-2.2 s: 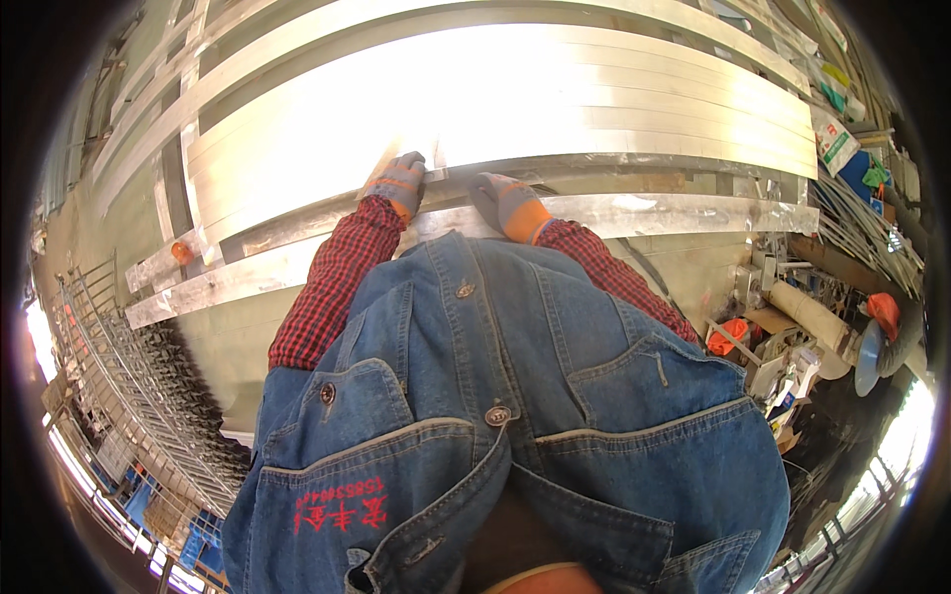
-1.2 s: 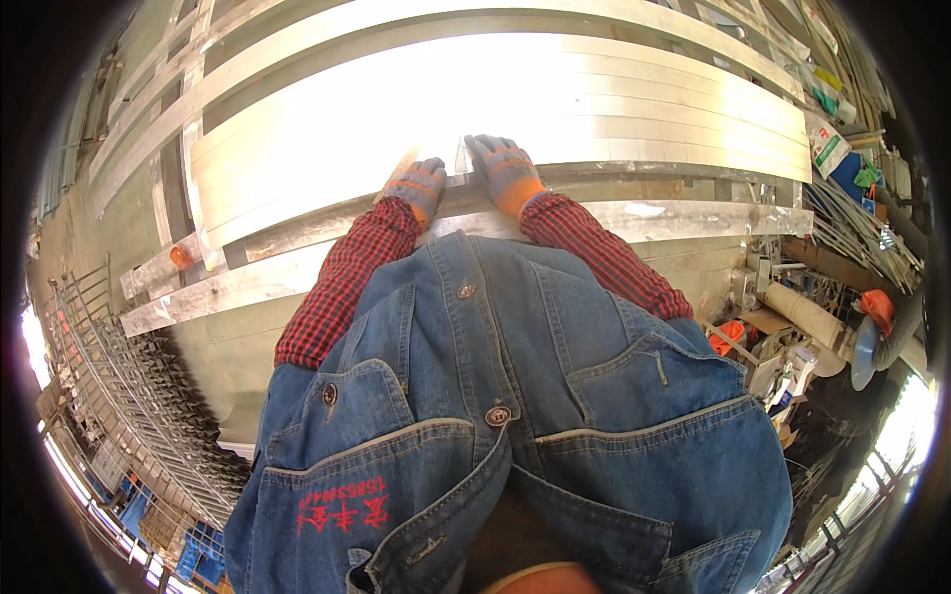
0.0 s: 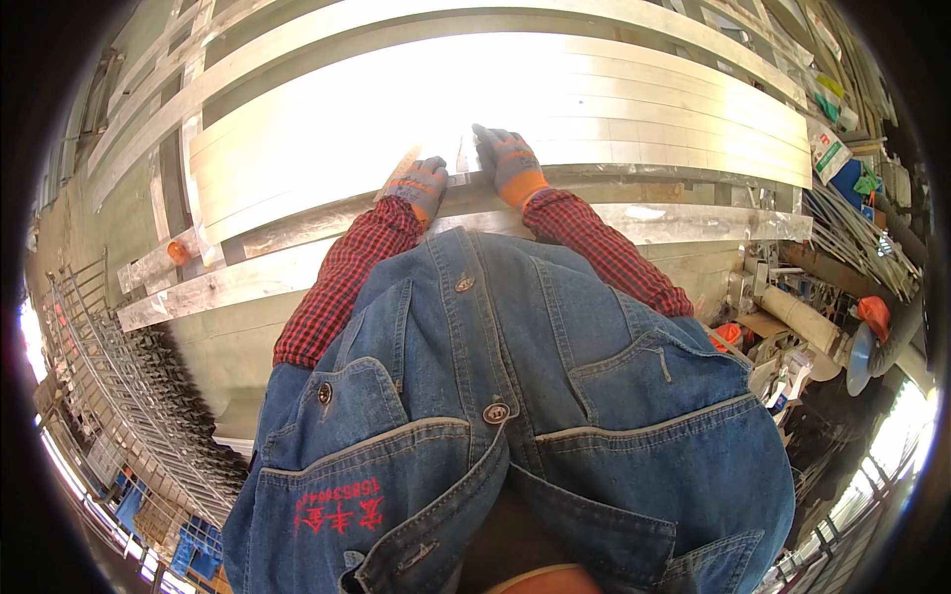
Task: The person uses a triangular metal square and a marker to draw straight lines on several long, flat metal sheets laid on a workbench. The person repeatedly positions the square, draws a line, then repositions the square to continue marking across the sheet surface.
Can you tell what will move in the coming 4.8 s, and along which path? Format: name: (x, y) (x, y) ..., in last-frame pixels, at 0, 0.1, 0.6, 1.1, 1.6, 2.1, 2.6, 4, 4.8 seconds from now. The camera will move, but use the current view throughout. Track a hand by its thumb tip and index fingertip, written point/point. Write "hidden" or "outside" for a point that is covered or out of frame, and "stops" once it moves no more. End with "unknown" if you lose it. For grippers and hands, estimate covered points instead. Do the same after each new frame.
triangular metal square: (440, 151) (440, 152) (441, 153) (446, 151) (400, 158) stops
marker pen: (478, 134) (472, 135) (467, 139) hidden hidden hidden hidden (435, 137) (435, 141)
left hand: (443, 186)/(442, 174) (442, 186)/(441, 175) (443, 188)/(444, 175) (447, 187)/(451, 178) (403, 191)/(403, 187) (409, 192)/(405, 182) (408, 194)/(406, 184) (411, 193)/(408, 185) (410, 199)/(414, 190)
right hand: (484, 148)/(475, 127) (481, 151)/(471, 129) (480, 154)/(466, 131) (486, 202)/(488, 198) (461, 199)/(467, 186) (461, 188)/(468, 184) (451, 181)/(447, 166) (447, 151)/(439, 131) (444, 155)/(434, 135)

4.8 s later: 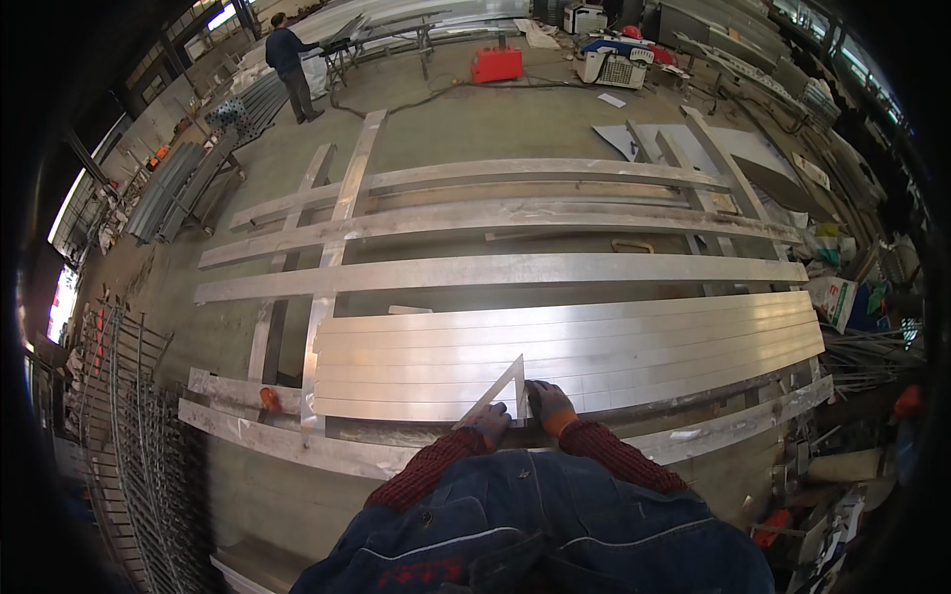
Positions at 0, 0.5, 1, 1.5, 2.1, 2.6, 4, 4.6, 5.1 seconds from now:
triangular metal square: (502, 396) (503, 396) (502, 396) (480, 393) (477, 395) (477, 397) (479, 397) (479, 397) (453, 397)
marker pen: (529, 388) hidden hidden hidden hidden hidden (501, 390) hidden hidden
left hand: (503, 431)/(506, 424) (504, 435)/(507, 423) (499, 429)/(502, 422) (480, 426)/(480, 412) (477, 425)/(480, 409) (477, 425)/(479, 411) (479, 427)/(481, 414) (475, 424)/(478, 412) (452, 424)/(453, 410)
right hand: (536, 399)/(529, 382) (537, 420)/(531, 408) (529, 439)/(528, 424) (534, 428)/(537, 426) (529, 428)/(533, 427) (524, 425)/(524, 420) (510, 407)/(502, 385) (509, 444)/(510, 438) (499, 443)/(502, 437)

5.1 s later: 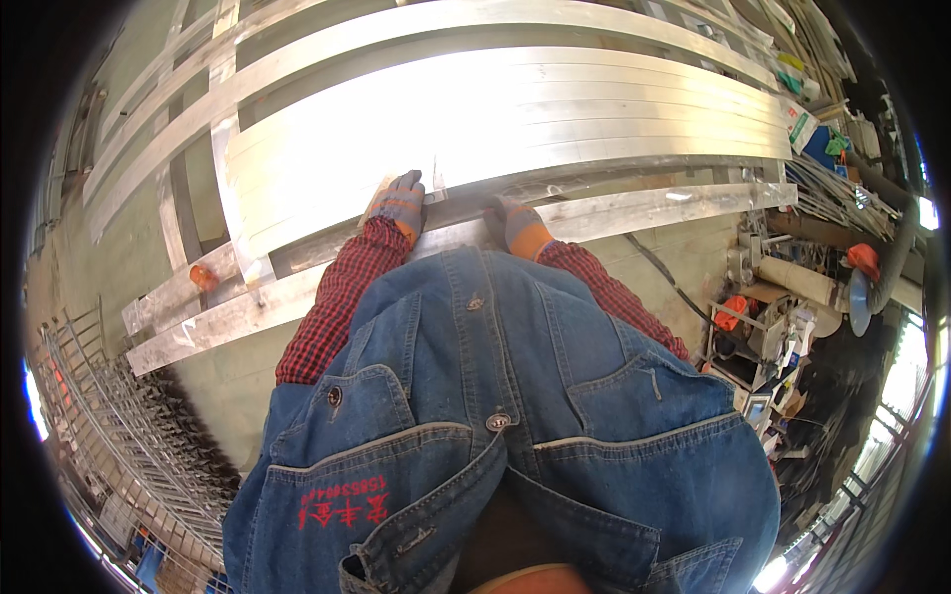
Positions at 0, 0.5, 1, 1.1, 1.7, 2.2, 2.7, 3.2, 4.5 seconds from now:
triangular metal square: (415, 171) (413, 172) (408, 175) (407, 175) (413, 172) (419, 171) (419, 171) (389, 178) (386, 178)
marker pen: hidden hidden hidden hidden (447, 153) (447, 149) hidden hidden (412, 162)
left hand: (421, 203)/(418, 187) (420, 207)/(415, 190) (414, 209)/(409, 192) (414, 209)/(409, 193) (419, 208)/(415, 193) (424, 205)/(422, 191) (424, 205)/(423, 190) (388, 212)/(389, 197) (391, 215)/(389, 198)
right hand: (487, 211)/(485, 204) (480, 204)/(478, 197) (481, 203)/(474, 193) (479, 201)/(470, 188) (448, 157)/(443, 147) (448, 154)/(443, 144) (465, 199)/(463, 195) (453, 205)/(454, 198) (423, 177)/(409, 158)

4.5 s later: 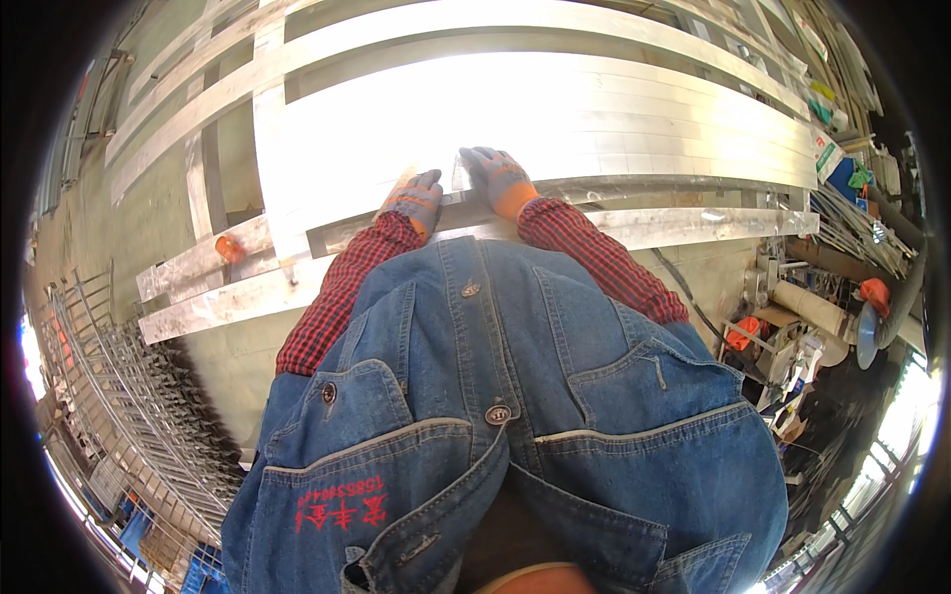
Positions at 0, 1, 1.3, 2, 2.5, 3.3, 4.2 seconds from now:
triangular metal square: (435, 168) (434, 169) (427, 171) (402, 172) stops
marker pen: (465, 154) hidden hidden hidden hidden (434, 170) (429, 166)
left hand: (437, 205)/(436, 188) (438, 204)/(437, 187) (427, 204)/(427, 186) (403, 209)/(405, 189) stops
right hand: (475, 171)/(462, 150) (477, 200)/(473, 195) (481, 212)/(486, 211) (471, 210)/(474, 207) (466, 208)/(473, 206) (444, 185)/(434, 168) (441, 181)/(429, 163)

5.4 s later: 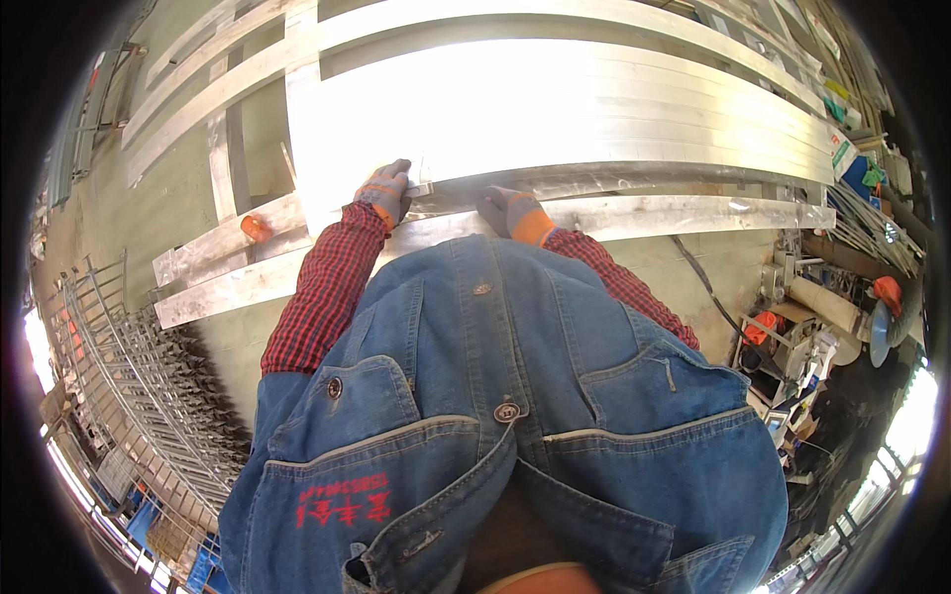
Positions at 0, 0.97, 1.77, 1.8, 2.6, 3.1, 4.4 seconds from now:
triangular metal square: (401, 162) (410, 158) (413, 159) (412, 159) (412, 160) (412, 159) (380, 167)
left hand: (404, 196)/(403, 177) (412, 193)/(409, 178) (415, 194)/(412, 176) (415, 194)/(413, 176) (416, 195)/(414, 179) (416, 195)/(413, 179) (382, 203)/(378, 187)
right hand: (483, 201)/(482, 200) (479, 193)/(481, 189) (457, 178)/(453, 166) (456, 177)/(451, 164) (446, 161)/(432, 142) (447, 191)/(447, 184) (441, 198)/(449, 192)

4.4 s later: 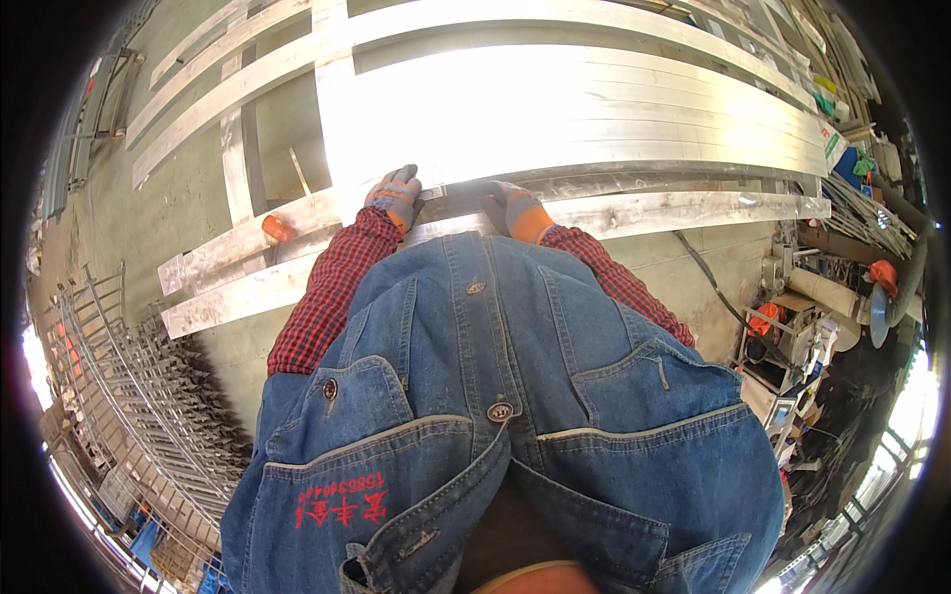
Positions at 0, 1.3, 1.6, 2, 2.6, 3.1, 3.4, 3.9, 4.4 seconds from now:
triangular metal square: (416, 165) (417, 165) (418, 165) (418, 165) (412, 167) (385, 174) stops
left hand: (419, 201)/(413, 186) (421, 201)/(415, 188) (422, 202)/(416, 188) (421, 202)/(417, 187) (414, 203)/(409, 191) (382, 208)/(394, 193) stops
right hand: (483, 195)/(488, 190) (459, 177)/(447, 152) (454, 167)/(441, 146) (449, 168)/(440, 150) (458, 201)/(460, 197) (454, 203)/(458, 196) (453, 204)/(458, 198) (448, 203)/(452, 201) (444, 204)/(441, 192)

